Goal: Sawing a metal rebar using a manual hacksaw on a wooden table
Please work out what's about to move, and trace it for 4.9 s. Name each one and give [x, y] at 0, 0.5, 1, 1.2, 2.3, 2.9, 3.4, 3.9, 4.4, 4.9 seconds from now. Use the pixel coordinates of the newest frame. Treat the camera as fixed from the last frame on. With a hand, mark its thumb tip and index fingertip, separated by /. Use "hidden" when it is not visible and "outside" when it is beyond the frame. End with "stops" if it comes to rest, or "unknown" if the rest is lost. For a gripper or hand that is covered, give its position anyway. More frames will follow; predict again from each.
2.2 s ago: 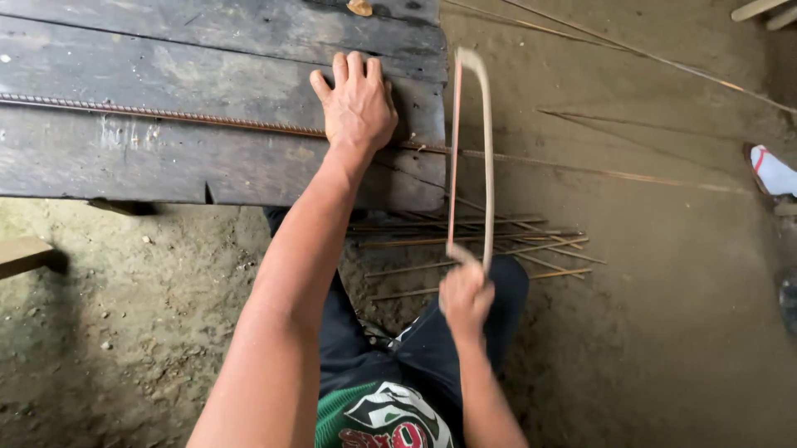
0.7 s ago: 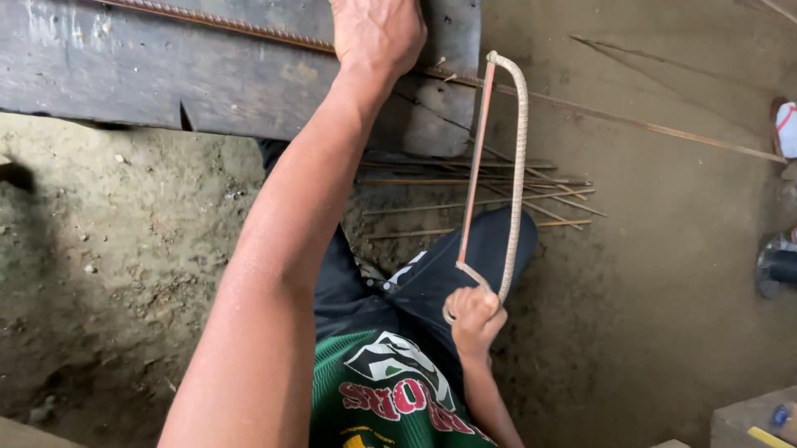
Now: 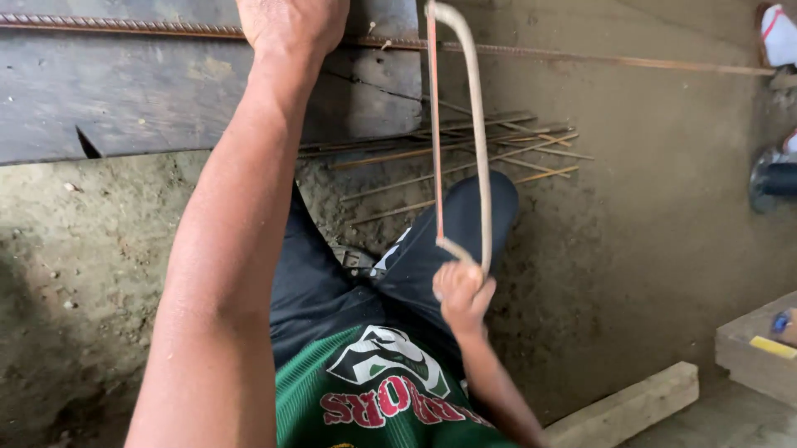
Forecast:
hacksaw with bent rebar frame: [479, 143] [467, 119] [479, 5] [467, 131] outside outside outside [437, 133] [446, 113] outside
right hand: [460, 260]/[452, 259] [460, 234]/[450, 251] [469, 125]/[444, 143] [462, 252]/[449, 266] [444, 154]/[440, 145] [450, 107]/[441, 140] [438, 134]/[421, 130] [440, 254]/[439, 247] [441, 237]/[435, 226] [458, 110]/[426, 119]

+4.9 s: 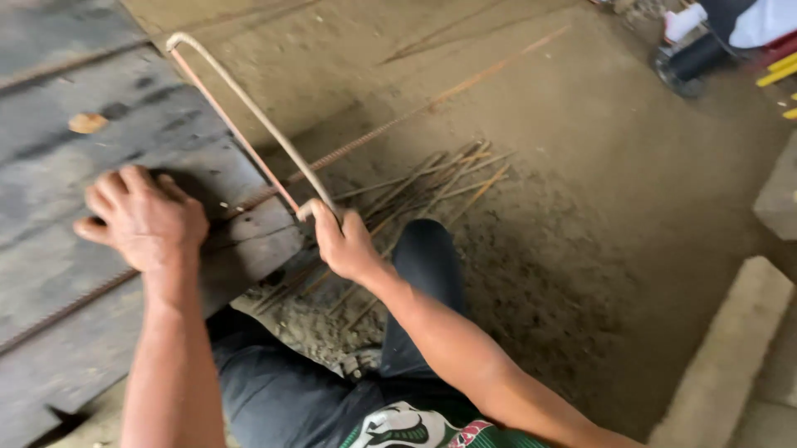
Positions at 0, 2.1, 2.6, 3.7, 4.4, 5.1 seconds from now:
hacksaw with bent rebar frame: [269, 127] [347, 207] [266, 129] [303, 154] [298, 128] [321, 153]
right hand: [319, 214]/[305, 232] [386, 305]/[388, 304] [321, 222]/[305, 226] [351, 247]/[330, 230] [330, 205]/[311, 215] [332, 200]/[341, 220]

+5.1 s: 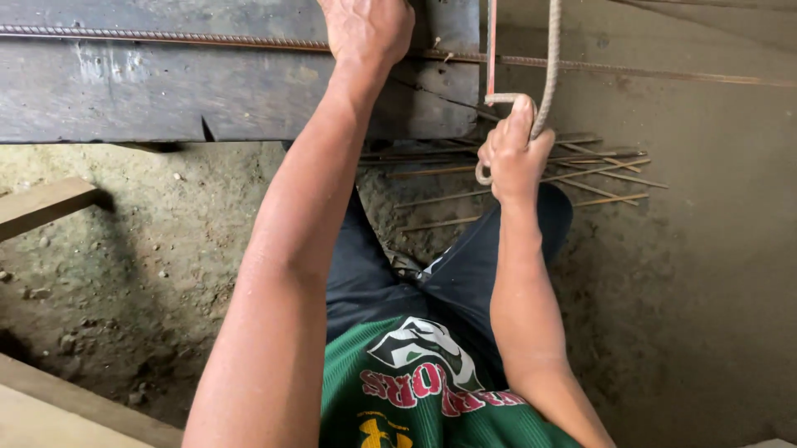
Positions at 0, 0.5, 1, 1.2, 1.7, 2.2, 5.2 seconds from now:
hacksaw with bent rebar frame: [553, 50] [542, 81] [519, 132] outside outside outside outside
right hand: [521, 108]/[508, 134] [512, 170]/[483, 148] [495, 242]/[492, 251] [501, 106]/[477, 116] [515, 112]/[532, 87] [541, 90]/[500, 99] [525, 98]/[495, 117]

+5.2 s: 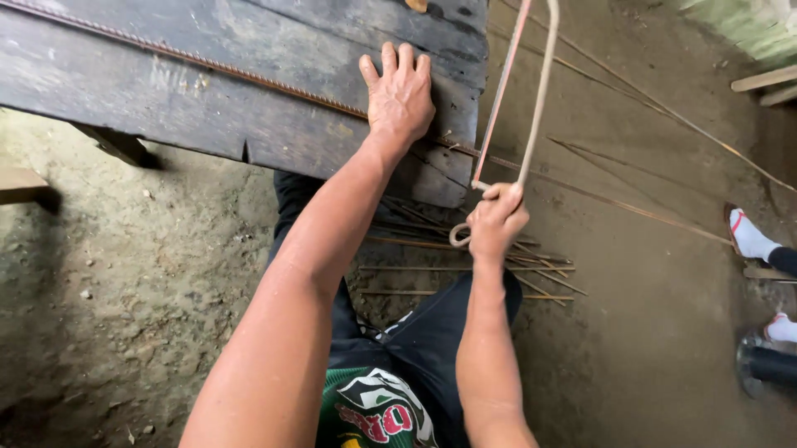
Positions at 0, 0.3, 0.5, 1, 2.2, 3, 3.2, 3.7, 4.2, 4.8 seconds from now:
hacksaw with bent rebar frame: [540, 93] [509, 210] [513, 196] [500, 230] [527, 124] [510, 187] [492, 235] [506, 201] [522, 127] [524, 134]
left hand: [414, 85]/[418, 67] [413, 85]/[415, 67] [414, 85]/[417, 71] [413, 85]/[415, 67] [472, 155]/[457, 97] [470, 151]/[452, 96] [471, 153]/[454, 93] [471, 151]/[452, 87] [475, 151]/[456, 79] [471, 148]/[454, 78]
right hand: [513, 195]/[486, 204] [489, 298]/[468, 309] [499, 285]/[488, 292] [481, 318]/[465, 326] [501, 208]/[495, 207] [481, 277]/[471, 300] [473, 324]/[458, 326] [484, 294]/[472, 289] [494, 204]/[483, 197] [497, 208]/[479, 227]

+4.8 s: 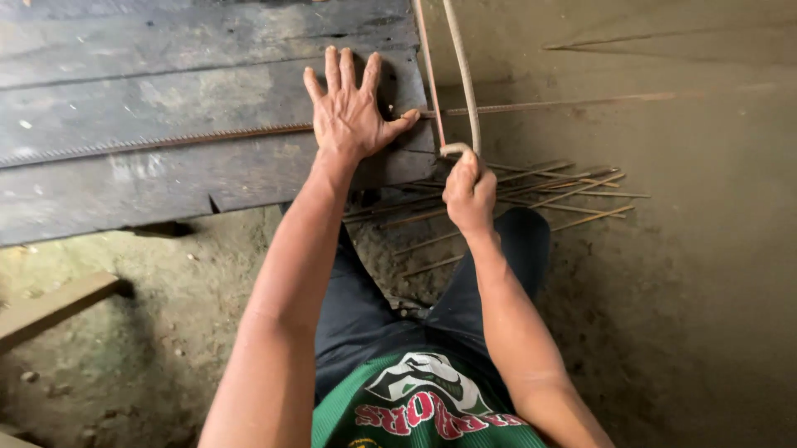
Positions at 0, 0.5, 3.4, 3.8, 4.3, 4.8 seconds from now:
hacksaw with bent rebar frame: [464, 72] [475, 74] [466, 128] [452, 64] [451, 158] [471, 200]
right hand: [468, 159]/[460, 184] [484, 185]/[480, 198] [472, 231]/[457, 227] [452, 173]/[438, 194] [464, 251]/[453, 263] [480, 290]/[475, 308]

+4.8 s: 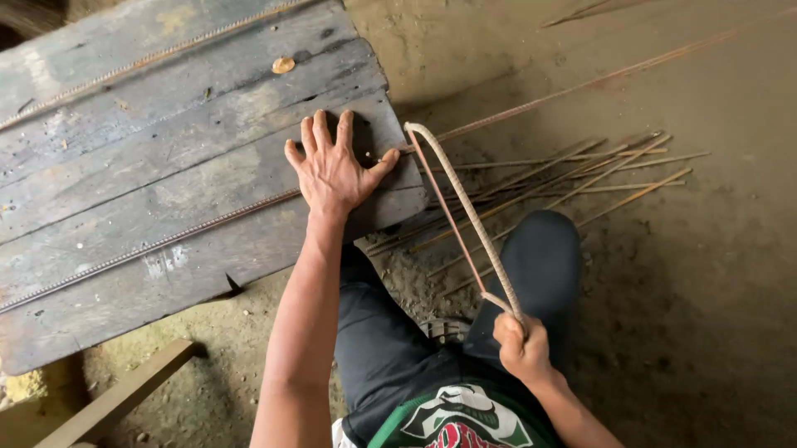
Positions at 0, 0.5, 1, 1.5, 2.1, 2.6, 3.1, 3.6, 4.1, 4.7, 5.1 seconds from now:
hacksaw with bent rebar frame: [474, 221] [445, 149] [411, 83] [435, 100] [473, 134] [428, 106] [428, 128] [405, 82] [478, 184] [479, 198] [426, 116]
right hand: [502, 313]/[501, 334] [472, 251]/[463, 271] [449, 179]/[438, 210] [461, 200]/[446, 208] [515, 251]/[508, 245] [457, 211]/[452, 194] [469, 225]/[449, 234] [447, 176]/[434, 195] [509, 272]/[498, 283] [509, 288]/[493, 309] [467, 211]/[451, 230]

